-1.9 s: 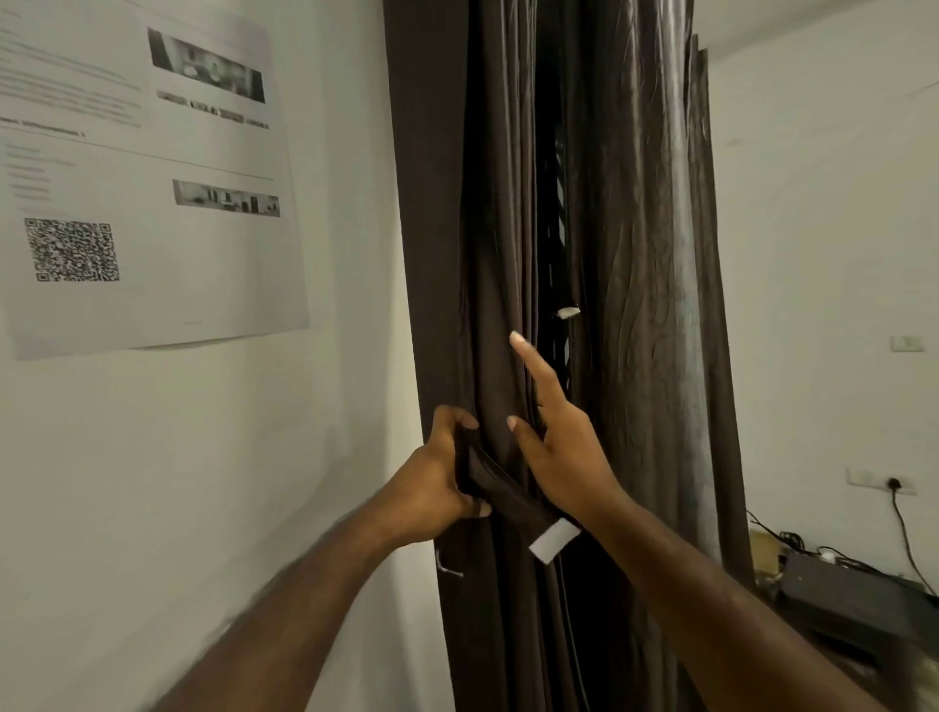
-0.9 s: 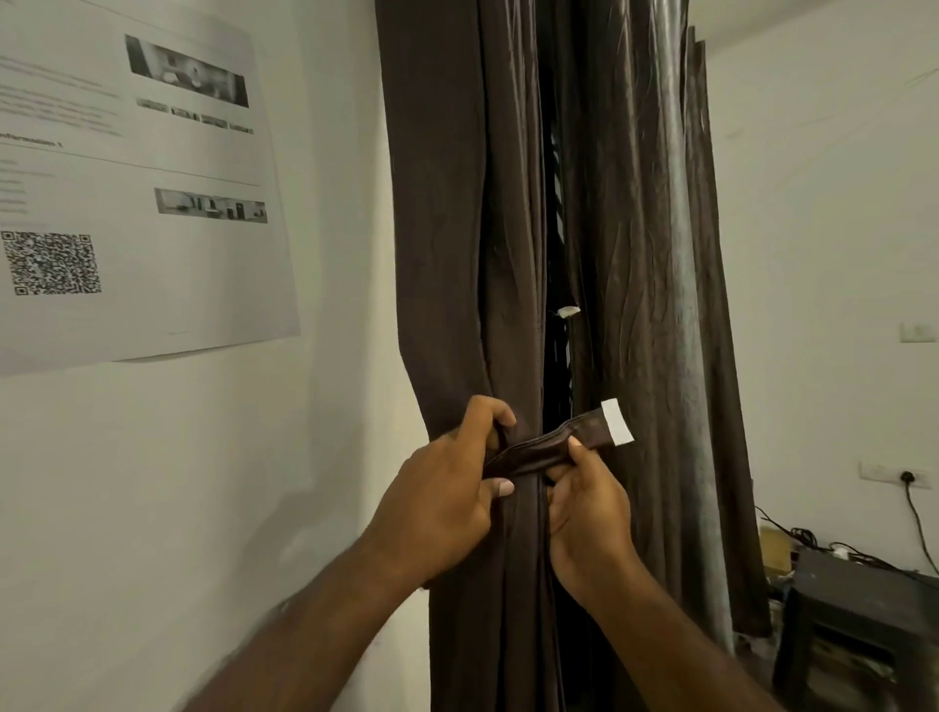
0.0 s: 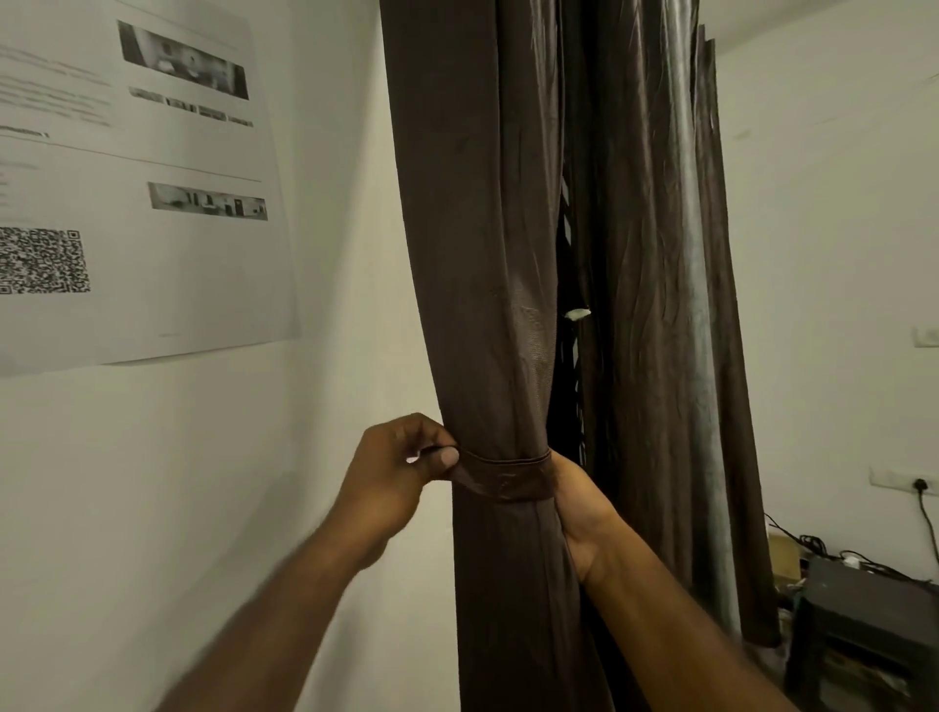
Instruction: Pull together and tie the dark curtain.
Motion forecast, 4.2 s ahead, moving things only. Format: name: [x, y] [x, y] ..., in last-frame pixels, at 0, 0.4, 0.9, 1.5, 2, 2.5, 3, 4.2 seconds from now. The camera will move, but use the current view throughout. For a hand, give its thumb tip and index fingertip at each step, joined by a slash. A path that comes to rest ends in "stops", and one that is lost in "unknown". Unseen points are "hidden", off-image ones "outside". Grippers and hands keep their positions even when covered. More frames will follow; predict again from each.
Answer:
dark brown curtain: [491, 338] [506, 344] [493, 352] [468, 355] [464, 354] [483, 358] stops
brown curtain tieback: [503, 477] [517, 474] [502, 480] [485, 485] [481, 488] [494, 485] [505, 489] [524, 470]
left hand: [451, 455]/[457, 455] [464, 435]/[470, 436] [472, 447]/[495, 438] [473, 409]/[478, 404] [456, 414]/[453, 383] [485, 430]/[505, 421] [520, 405]/[522, 408] [561, 426]/[527, 409]
right hand: [515, 438]/[474, 456] [530, 460]/[499, 479] [530, 453]/[487, 458] [517, 463]/[473, 476] [512, 460]/[469, 475] [529, 455]/[485, 459] [530, 453]/[537, 442] [549, 446]/[554, 444]

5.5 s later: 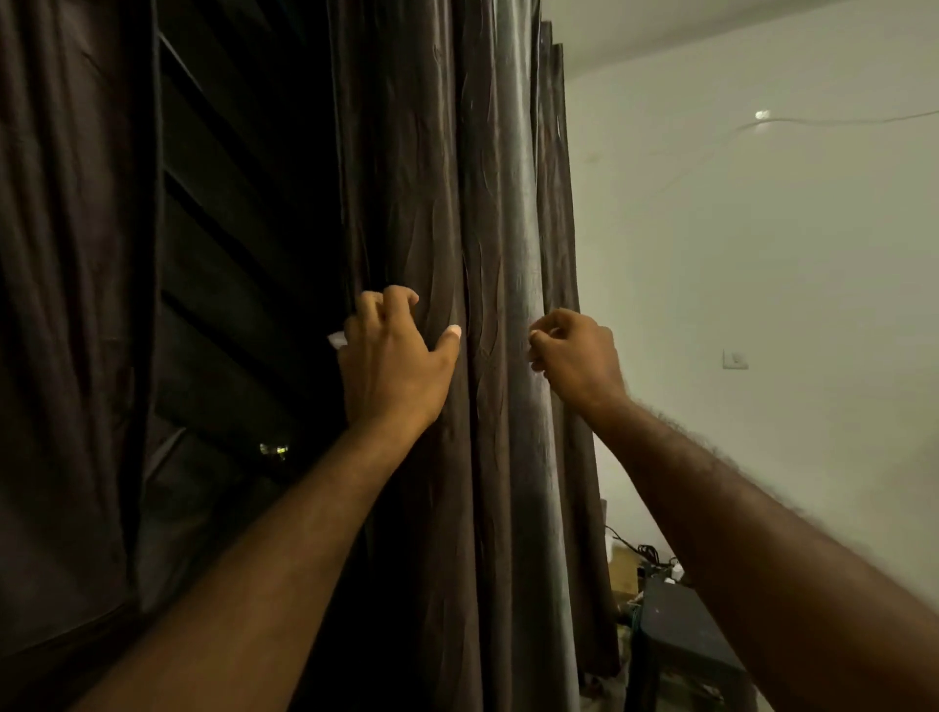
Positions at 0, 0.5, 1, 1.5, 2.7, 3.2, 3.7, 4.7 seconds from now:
dark brown curtain: [437, 352] [434, 296] [420, 284] [400, 265] [309, 181] [334, 173] [360, 174] [348, 218]
left hand: [458, 323]/[414, 291] [418, 328]/[444, 260] [421, 299]/[414, 271] [386, 294]/[379, 271] [329, 233]/[313, 243] [323, 223]/[306, 247] [328, 239]/[322, 196] [267, 277]/[267, 244]
right hand: [532, 329]/[526, 333] [487, 321]/[516, 311] [437, 331]/[444, 314] [447, 233]/[444, 233] [327, 138]/[321, 168] [386, 163]/[386, 198] [384, 166]/[382, 180] [377, 206]/[376, 162]

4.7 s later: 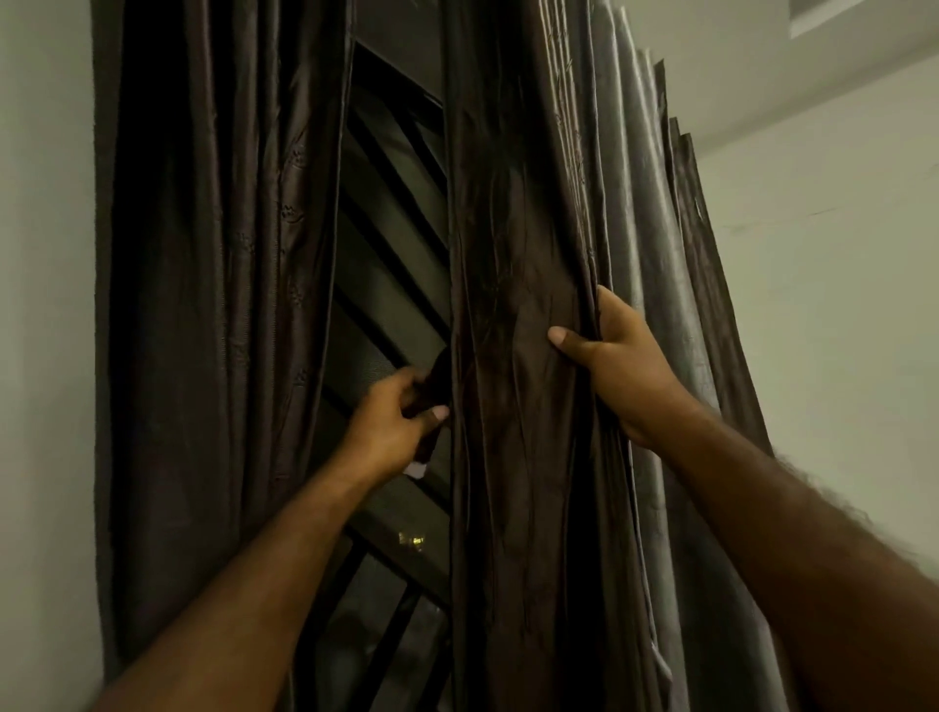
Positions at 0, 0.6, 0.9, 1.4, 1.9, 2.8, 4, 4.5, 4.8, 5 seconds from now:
dark brown curtain: [521, 345] [512, 297] [522, 306] [510, 299] [493, 299] [484, 316] [510, 306] [510, 311] [512, 313] [522, 315]
brown curtain tieback: [430, 411] [517, 394] [536, 341] [516, 340] [501, 350] [498, 362] [505, 347] [515, 342] [516, 349] [528, 347]
left hand: [445, 406]/[443, 373] [531, 342]/[536, 369] [491, 390]/[469, 328] [455, 348]/[479, 354] [535, 321]/[563, 343] [530, 353]/[551, 363] [503, 351]/[483, 326] [525, 346]/[505, 330] [519, 362]/[504, 336] [531, 359]/[518, 336]
right hand: [551, 331]/[550, 291] [492, 379]/[508, 310] [573, 317]/[565, 322] [572, 321]/[531, 333] [556, 344]/[516, 357] [562, 347]/[554, 346] [546, 349]/[542, 341] [546, 364]/[531, 358] [588, 376]/[577, 347] [552, 363]/[558, 346]

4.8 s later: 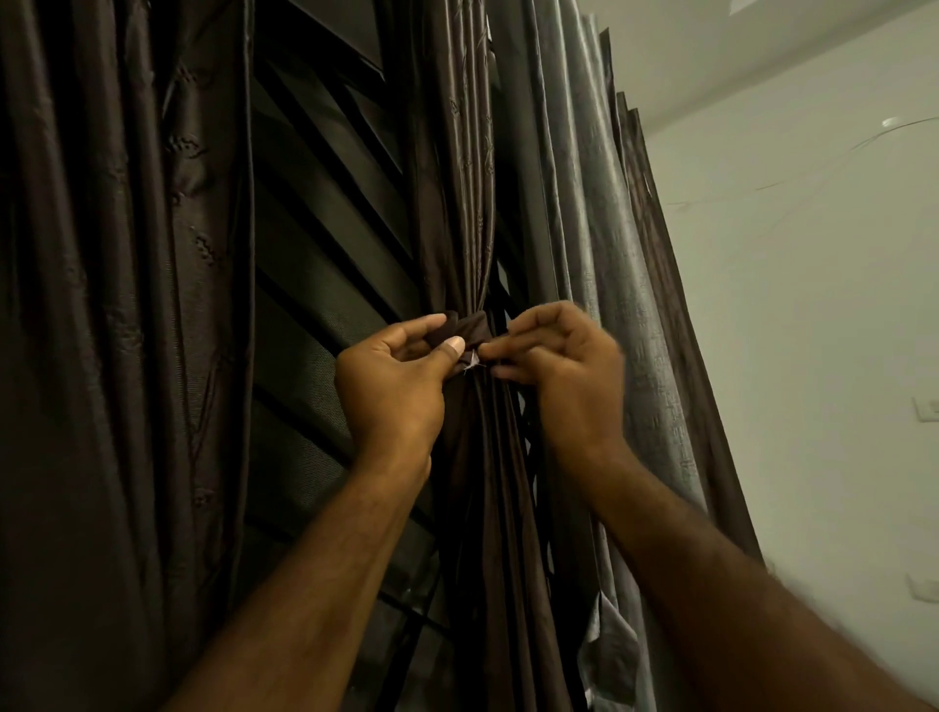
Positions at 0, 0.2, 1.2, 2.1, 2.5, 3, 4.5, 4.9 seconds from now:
dark brown curtain: [458, 294] [470, 295] [480, 258] [481, 319] stops
silver-grey curtain: [628, 352] [628, 352] [628, 352] [592, 351] [588, 366] [588, 349] [563, 299] [575, 301]
brown curtain tieback: [464, 332] [477, 329] [533, 322] [490, 351] stops
left hand: [457, 344]/[439, 317] [469, 341]/[455, 315] [570, 312]/[564, 307] [647, 367]/[610, 324] [598, 370]/[583, 318] [577, 368]/[585, 311] [563, 328]/[543, 305] [607, 312]/[582, 329]
right hand: [531, 357]/[517, 325] [493, 344]/[500, 325] [531, 353]/[520, 354] [648, 394]/[661, 382] [615, 405]/[598, 400] [625, 350]/[636, 343] [578, 289]/[569, 292] [585, 300]/[585, 292]

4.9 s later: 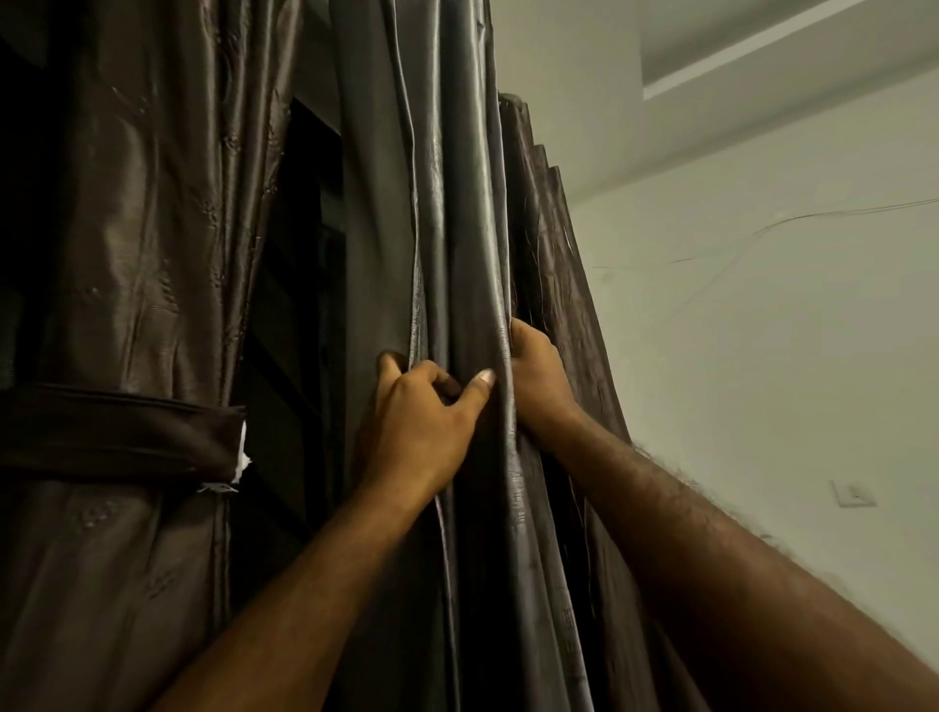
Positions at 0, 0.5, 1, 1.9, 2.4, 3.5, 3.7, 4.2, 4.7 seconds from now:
silver-grey curtain: [437, 345] [456, 353] [452, 346] [451, 335] [261, 335] [448, 596] [460, 625] outside outside
left hand: [497, 367]/[462, 394] [457, 387]/[444, 395] [476, 371]/[445, 354] [451, 399]/[451, 346] [274, 383]/[271, 294] outside/[449, 560] outside/[455, 587] outside outside
right hand: [472, 350]/[473, 338] [500, 331]/[502, 331] [490, 332]/[488, 343] [473, 325]/[470, 341] [283, 282]/[281, 316] [464, 581]/[458, 577] [473, 621]/[472, 635] outside outside

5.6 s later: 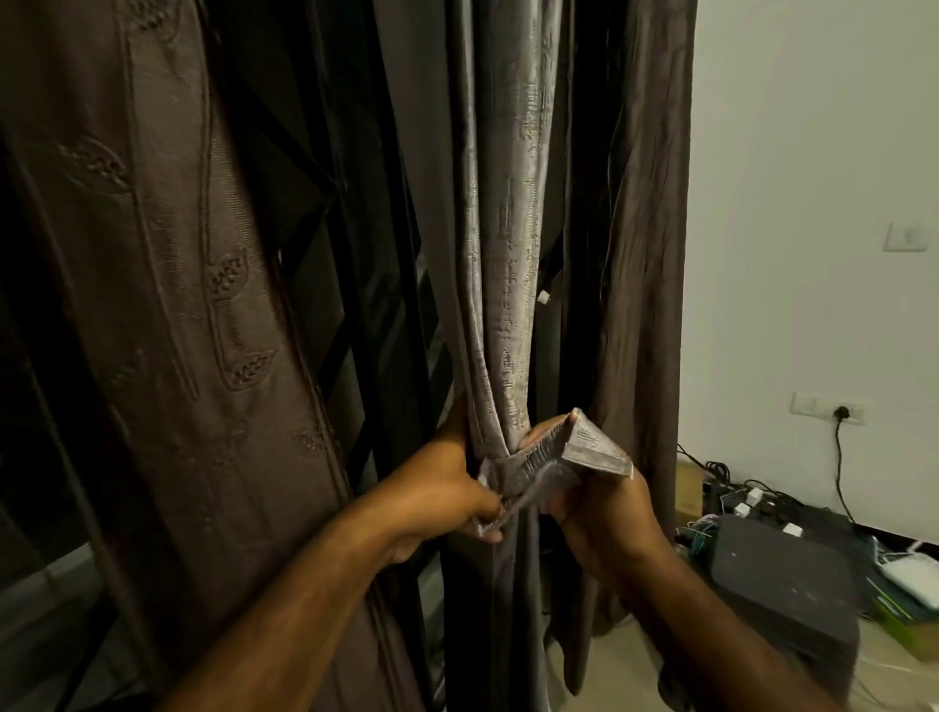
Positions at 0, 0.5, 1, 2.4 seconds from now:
silver-grey curtain: [491, 338] [513, 330] [533, 318] [408, 314]
silver-grey curtain tieback: [540, 462] [521, 470] [530, 479] [477, 507]
left hand: [500, 509]/[494, 402] [462, 483]/[504, 440] [444, 431]/[453, 415] [427, 470]/[398, 433]
right hand: [569, 420]/[537, 452] [556, 382]/[514, 394] [563, 399]/[520, 395] [510, 437]/[473, 447]

